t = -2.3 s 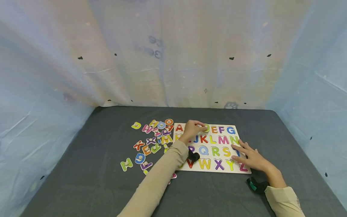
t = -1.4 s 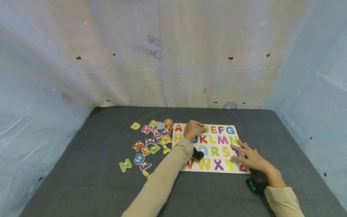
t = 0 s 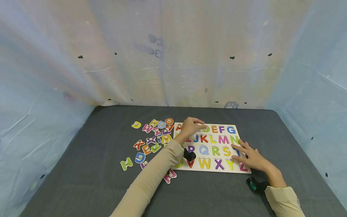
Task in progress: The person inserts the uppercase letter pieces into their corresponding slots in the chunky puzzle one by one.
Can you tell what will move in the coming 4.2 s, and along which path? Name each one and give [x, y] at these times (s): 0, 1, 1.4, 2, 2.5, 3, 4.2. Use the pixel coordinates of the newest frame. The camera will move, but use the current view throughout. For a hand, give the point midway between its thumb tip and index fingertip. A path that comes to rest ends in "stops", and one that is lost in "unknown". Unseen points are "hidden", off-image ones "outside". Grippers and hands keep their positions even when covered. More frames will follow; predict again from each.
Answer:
orange letter E piece: [146, 149] [146, 149] [146, 149] [147, 150] [147, 149] [154, 143] [195, 133]
left hand: [204, 125] [169, 135] [154, 142] [143, 149] [143, 149] [151, 143] [194, 133]

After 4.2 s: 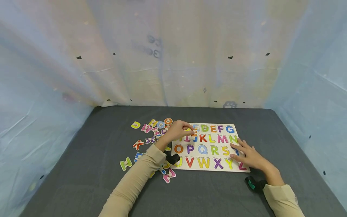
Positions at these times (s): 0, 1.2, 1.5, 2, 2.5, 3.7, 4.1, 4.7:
orange letter E piece: [194, 133] [213, 128] stops
left hand: [193, 132] [211, 127] [211, 127] [212, 128] [213, 126] [172, 141] [151, 155] [142, 166]

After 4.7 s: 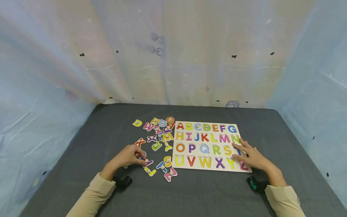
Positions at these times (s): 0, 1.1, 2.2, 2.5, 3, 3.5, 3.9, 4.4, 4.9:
purple letter F piece: [148, 163] [153, 159] [176, 140] [187, 135] [200, 131] [212, 130] [218, 129] [223, 128] [223, 128]
left hand: [144, 164] [150, 159] [174, 142] [186, 137] [199, 132] [211, 131] [217, 130] [220, 126] [221, 127]

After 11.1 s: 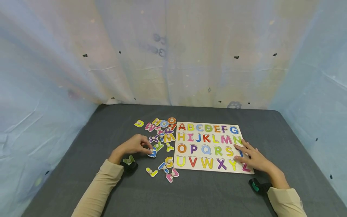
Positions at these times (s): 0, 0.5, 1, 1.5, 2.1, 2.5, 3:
blue letter G piece: [152, 153] [166, 147] [185, 144] [203, 138] [220, 134] [228, 132] hidden
left hand: [150, 153] [162, 147] [182, 144] [202, 138] [218, 134] [226, 132] unknown

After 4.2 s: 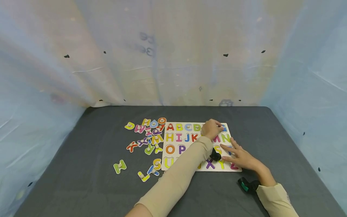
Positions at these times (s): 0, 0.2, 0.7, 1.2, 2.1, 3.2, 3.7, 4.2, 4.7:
left hand: [221, 128] [221, 128] [224, 125] [212, 123] [156, 114] [143, 121] [140, 121] [140, 121] [144, 119]

